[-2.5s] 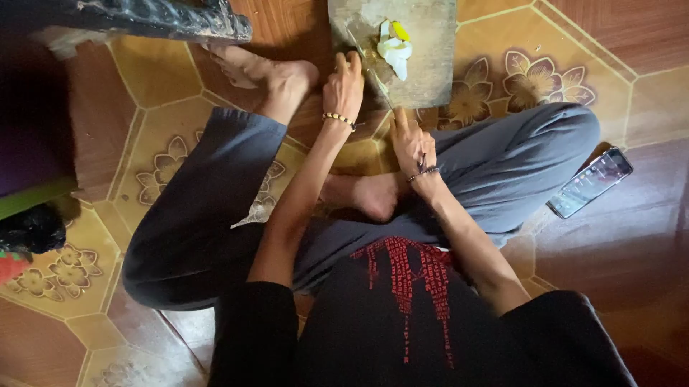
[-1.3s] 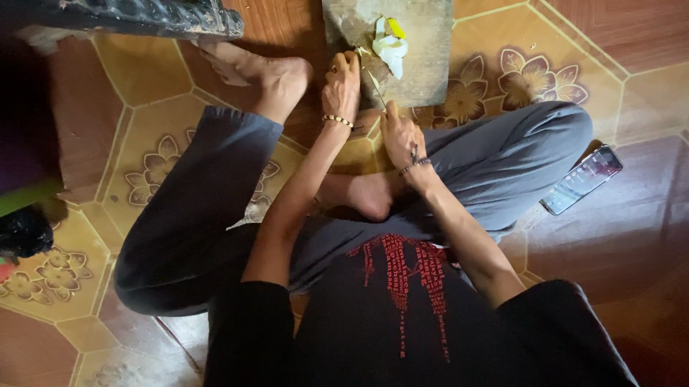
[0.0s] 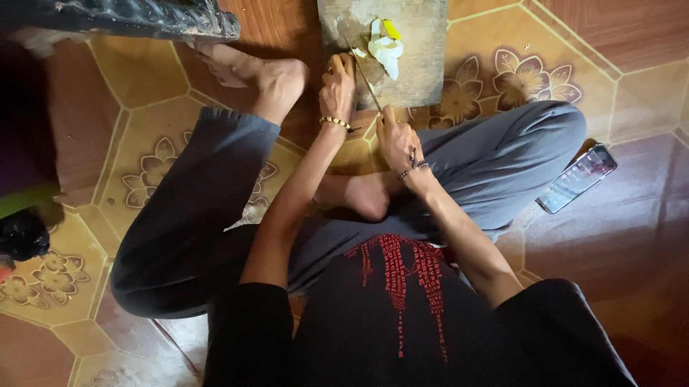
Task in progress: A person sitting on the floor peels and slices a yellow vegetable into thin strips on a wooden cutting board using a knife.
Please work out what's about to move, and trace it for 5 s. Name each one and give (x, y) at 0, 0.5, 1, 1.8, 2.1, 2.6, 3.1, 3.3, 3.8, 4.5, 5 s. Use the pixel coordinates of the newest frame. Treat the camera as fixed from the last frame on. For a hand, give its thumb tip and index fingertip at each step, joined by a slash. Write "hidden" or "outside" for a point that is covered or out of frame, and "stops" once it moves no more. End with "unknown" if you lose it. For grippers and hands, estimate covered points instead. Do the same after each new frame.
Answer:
kitchen knife: (366, 80) (369, 62) (376, 74) (369, 83) (362, 67) (364, 48) (371, 86) (369, 78) (363, 54) (368, 79) (361, 56)
left hand: (331, 70)/(336, 55) (351, 70)/(339, 46) (359, 79)/(343, 60) (351, 79)/(353, 60) (353, 78)/(354, 56) (355, 77)/(355, 64) (354, 75)/(355, 56) (355, 77)/(354, 60) (354, 74)/(354, 65) stops
right hand: (381, 121)/(388, 112) (381, 106)/(388, 101) (385, 116)/(396, 107) (373, 126)/(382, 110) (368, 106)/(374, 101) (367, 87)/(378, 67) (376, 128)/(386, 109) (373, 120)/(380, 107) (372, 100)/(379, 91) (372, 119)/(381, 109) (370, 101)/(378, 86)

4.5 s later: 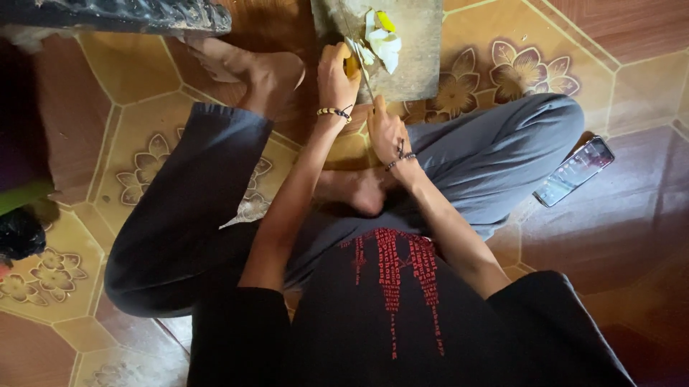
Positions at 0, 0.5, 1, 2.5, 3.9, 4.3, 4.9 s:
kitchen knife: (365, 73) (357, 50) (365, 78) (357, 68) (353, 59) (359, 52) (355, 65)
right hand: (369, 114)/(378, 104) (367, 96)/(375, 80) (371, 117)/(379, 104) (365, 107)/(372, 91) (365, 101)/(371, 86) (371, 97)/(375, 85) (368, 110)/(374, 93)

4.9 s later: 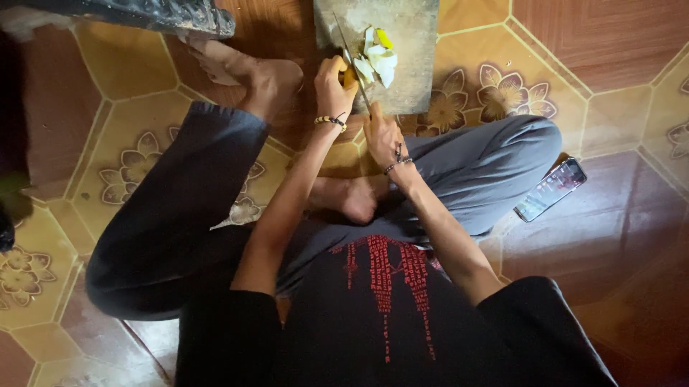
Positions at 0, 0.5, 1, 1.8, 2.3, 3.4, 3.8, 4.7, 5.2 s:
kitchen knife: (357, 75) (358, 63) (359, 82) (353, 73) (361, 80) (353, 66) (348, 56) (377, 84) (362, 90)
right hand: (367, 119)/(374, 103) (368, 108)/(373, 96) (371, 132)/(367, 117) (363, 118)/(371, 102) (371, 121)/(375, 112) (362, 113)/(370, 94) (362, 98)/(366, 74) (384, 125)/(393, 118) (379, 135)/(380, 110)

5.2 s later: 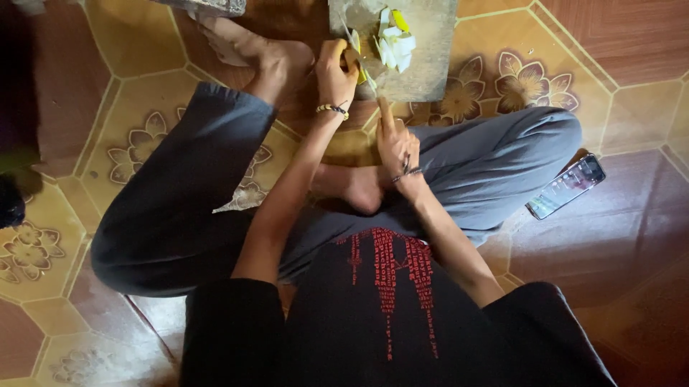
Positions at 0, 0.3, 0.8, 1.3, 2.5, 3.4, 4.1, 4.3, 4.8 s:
kitchen knife: (366, 73) (365, 68) (360, 46) (361, 60) (355, 42) (350, 45) (355, 67) (356, 66) (345, 37)
left hand: (352, 61)/(349, 45) (354, 65)/(350, 57) (357, 65)/(351, 54) (355, 66)/(350, 56) (357, 64)/(351, 55) (354, 67)/(348, 57) (354, 65)/(345, 61) (353, 67)/(346, 60) (354, 62)/(349, 57)
right hand: (383, 121)/(384, 95) (384, 121)/(384, 91) (377, 92)/(381, 65) (380, 107)/(381, 81) (371, 81)/(373, 55) (373, 87)/(370, 60) (375, 109)/(375, 87) (377, 108)/(375, 83) (364, 69)/(363, 45)

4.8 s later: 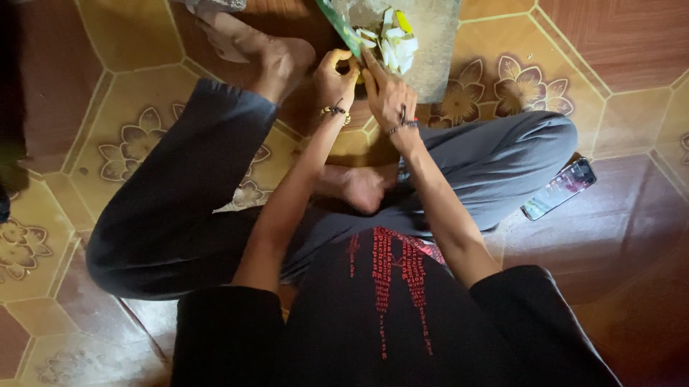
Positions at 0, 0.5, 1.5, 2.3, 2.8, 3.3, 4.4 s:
kitchen knife: (349, 37) (358, 66) (344, 31) (353, 55) (348, 33) (358, 61) (353, 59)
right hand: (367, 69)/(366, 45) (376, 108)/(376, 85) (363, 61)/(362, 34) (373, 91)/(372, 64) (368, 62)/(366, 41) (381, 101)/(378, 76) (375, 95)/(373, 73)

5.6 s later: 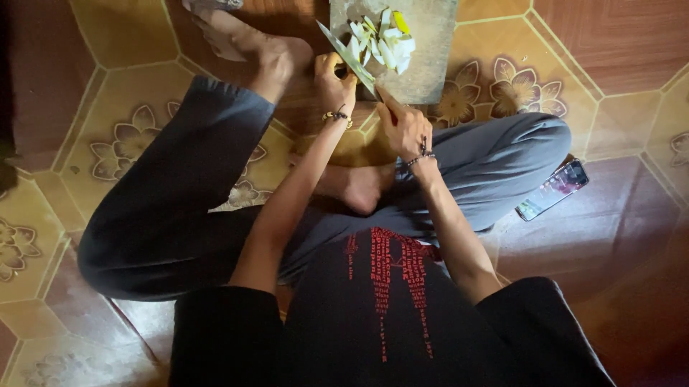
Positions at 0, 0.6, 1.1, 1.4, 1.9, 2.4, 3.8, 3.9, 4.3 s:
kitchen knife: (360, 71) (346, 46) (348, 52) (356, 66) (344, 44) (352, 55) (360, 73) (361, 75) (357, 62)
right hand: (382, 109)/(380, 87) (366, 77)/(364, 54) (369, 83)/(368, 63) (377, 102)/(376, 81) (363, 76)/(364, 56) (374, 91)/(375, 66) (381, 107)/(383, 90) (383, 111)/(385, 93) (376, 94)/(377, 75)

